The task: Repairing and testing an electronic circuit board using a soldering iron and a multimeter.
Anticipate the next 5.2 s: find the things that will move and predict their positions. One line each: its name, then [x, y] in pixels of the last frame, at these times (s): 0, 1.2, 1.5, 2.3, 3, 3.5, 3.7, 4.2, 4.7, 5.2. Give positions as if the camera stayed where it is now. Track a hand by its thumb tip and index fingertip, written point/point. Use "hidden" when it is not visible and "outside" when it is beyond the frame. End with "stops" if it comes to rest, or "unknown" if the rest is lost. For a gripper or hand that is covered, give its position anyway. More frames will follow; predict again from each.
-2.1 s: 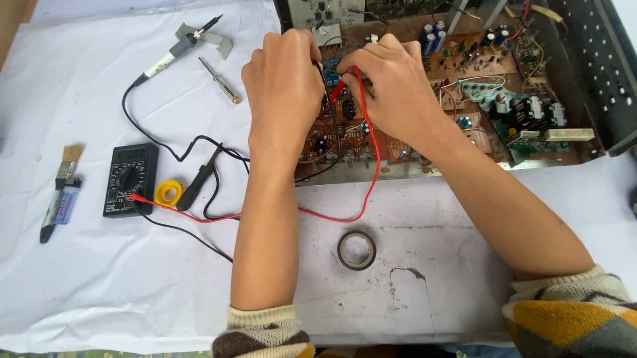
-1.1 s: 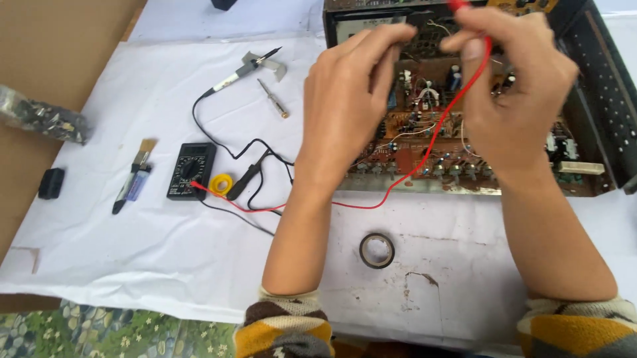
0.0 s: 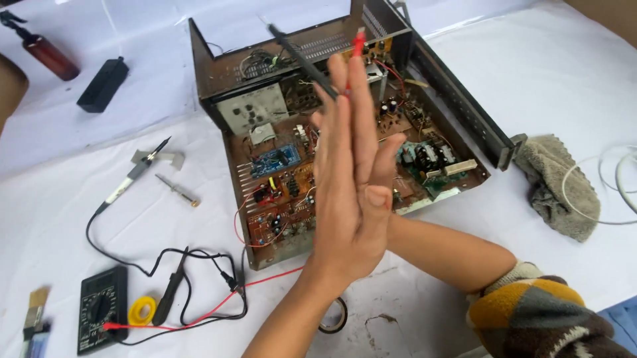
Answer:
red multimeter probe: [358, 46] [300, 83] [294, 90] [281, 183] [297, 205] [306, 197] [306, 194] stops
black multimeter probe: [304, 62] [239, 116] [252, 128] [244, 172] [284, 208] [296, 193] [297, 194] stops
left hand: [395, 154]/[342, 72] [286, 161]/[257, 170] [229, 180]/[253, 153] [255, 172]/[248, 168] [272, 198]/[279, 197] [276, 193]/[292, 188] [278, 192]/[293, 187] [272, 192]/[289, 181] [274, 191]/[291, 186] [279, 193]/[291, 182]
right hand: [408, 131]/[369, 35] [320, 146]/[290, 121] [304, 147]/[276, 139] [272, 169]/[279, 168] [291, 195]/[304, 191] [323, 179]/[313, 182] [325, 175]/[319, 181] [325, 173]/[312, 177] [328, 170]/[307, 176] [316, 172]/[305, 170]

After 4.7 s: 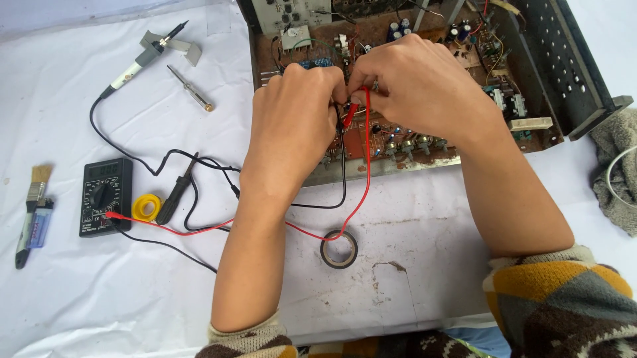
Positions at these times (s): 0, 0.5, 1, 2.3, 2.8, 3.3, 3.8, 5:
red multimeter probe: [350, 113] [352, 115] [352, 113] [393, 37] outside outside [396, 2] [314, 32]
black multimeter probe: [339, 117] [341, 121] [341, 118] [380, 80] [385, 51] outside [408, 57] [235, 47]
left hand: [316, 107]/[336, 104] [322, 109]/[338, 99] [323, 110]/[338, 100] [381, 90]/[386, 91] [358, 133]/[406, 100] [398, 83]/[444, 82] [423, 166]/[504, 157] [217, 58]/[236, 32]
right hand: [385, 93]/[356, 97] [370, 93]/[356, 89] [366, 95]/[360, 98] [403, 73]/[398, 65] [414, 10]/[393, 6] [419, 50]/[386, 21] [428, 140]/[387, 113] [335, 25]/[333, 20]

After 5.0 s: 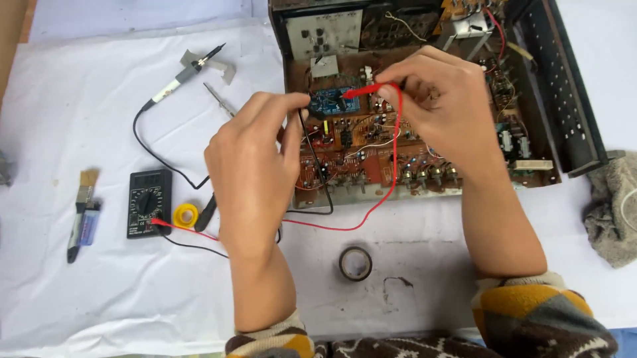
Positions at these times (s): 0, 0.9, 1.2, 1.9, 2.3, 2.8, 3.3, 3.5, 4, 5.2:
red multimeter probe: [361, 92] [332, 106] [328, 113] stops
black multimeter probe: [303, 111] [313, 113] [310, 111] [318, 116] [318, 114] [318, 114] [321, 113] [319, 114] stops
left hand: [287, 119]/[306, 101] [299, 112]/[312, 104] [300, 107]/[311, 102] [306, 106]/[316, 101] [304, 105]/[316, 101] [306, 102]/[317, 100] [308, 103]/[319, 101] [307, 104]/[317, 103] [296, 109]/[304, 106] [300, 111]/[308, 105]
right hand: [380, 87]/[378, 84] [343, 93]/[339, 95] [336, 101]/[331, 100] [346, 98]/[337, 98] [341, 98]/[335, 98] stops

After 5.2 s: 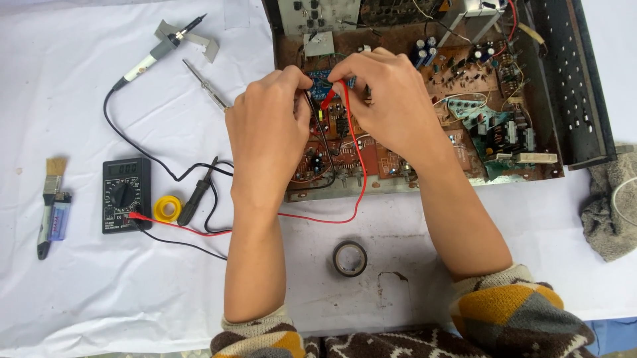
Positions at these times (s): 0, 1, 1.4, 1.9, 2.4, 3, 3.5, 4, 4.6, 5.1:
red multimeter probe: [328, 98] [327, 98] [328, 96] [324, 95] [333, 91] [333, 91] [335, 93] [333, 94] [342, 93] [356, 111]
black multimeter probe: [310, 101] [312, 100] [313, 100] [314, 94] [321, 98] [324, 98] [326, 98] [324, 96] [317, 98] [346, 124]
left hand: [293, 98]/[303, 91] [295, 97]/[303, 91] [294, 95]/[304, 90] [293, 100]/[311, 86] [296, 99]/[310, 92] [297, 104]/[312, 92] [299, 104]/[315, 96] [306, 103]/[315, 93] [304, 92]/[316, 87] [324, 122]/[329, 127]
right hand: [340, 85]/[334, 83] [340, 82]/[333, 81] [341, 81]/[334, 79] [336, 87]/[327, 82] [343, 78]/[334, 78] [345, 80]/[337, 78] [345, 85]/[339, 80] [347, 83]/[338, 78] [359, 78]/[346, 78] [373, 108]/[351, 110]

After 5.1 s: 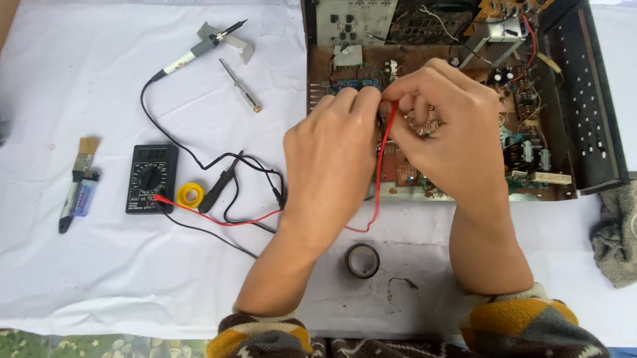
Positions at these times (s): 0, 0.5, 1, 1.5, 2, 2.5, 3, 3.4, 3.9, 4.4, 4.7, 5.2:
red multimeter probe: [391, 109] [404, 62] [520, 19] [544, 31] [487, 39] [523, 78] [498, 55] [453, 49] [419, 63] [424, 82] [425, 95] outside
black multimeter probe: [380, 121] [422, 28] outside outside [430, 21] [402, 45] [375, 66] [357, 49] [341, 34] [285, 41] [355, 42] [410, 2]
left hand: [359, 117]/[365, 122] [397, 109]/[420, 60] [452, 128]/[415, 16] [365, 89]/outside [307, 87]/outside [445, 149]/[417, 31] [523, 205]/[438, 14] [385, 136]/[383, 30] [344, 71]/[366, 20] [357, 63]/[383, 54] [418, 83]/[426, 97] [419, 88]/[421, 79]
right hand: [407, 108]/[387, 108] [444, 82]/[430, 60] [459, 93]/outside [577, 172]/[474, 10] [507, 144]/[444, 11] [483, 157]/[426, 39] [484, 167]/[440, 81] [458, 141]/[423, 83] [426, 117]/[388, 90] [464, 71]/[471, 31] [442, 80]/[433, 89] [476, 54]/[493, 19]

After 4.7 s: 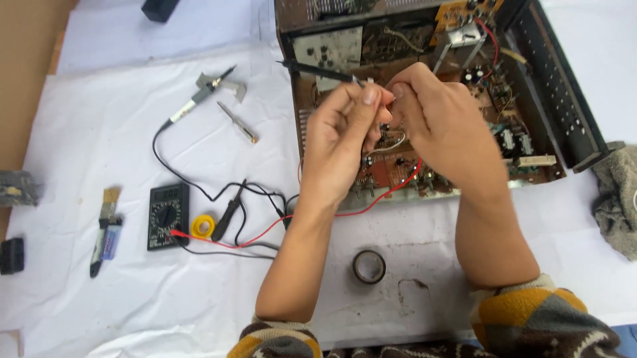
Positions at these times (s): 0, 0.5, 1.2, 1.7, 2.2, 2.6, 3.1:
red multimeter probe: [389, 103] [398, 8] [520, 69] [458, 45] [518, 81] [489, 177] [449, 182]
black multimeter probe: [318, 72] [354, 36] [324, 155] [313, 72] [298, 100] [333, 190] [370, 195]
left hand: [374, 94]/[387, 104] [376, 98]/[378, 91] [389, 114]/[398, 107] [371, 110]/[395, 105] [367, 113]/[380, 103] [384, 124]/[390, 114] [381, 112]/[381, 106]
right hand: [399, 89]/[396, 97] [418, 64]/[425, 36] [420, 99]/[464, 83] [440, 86]/[408, 103] [421, 110]/[402, 118] [411, 117]/[402, 116] [401, 104]/[391, 109]

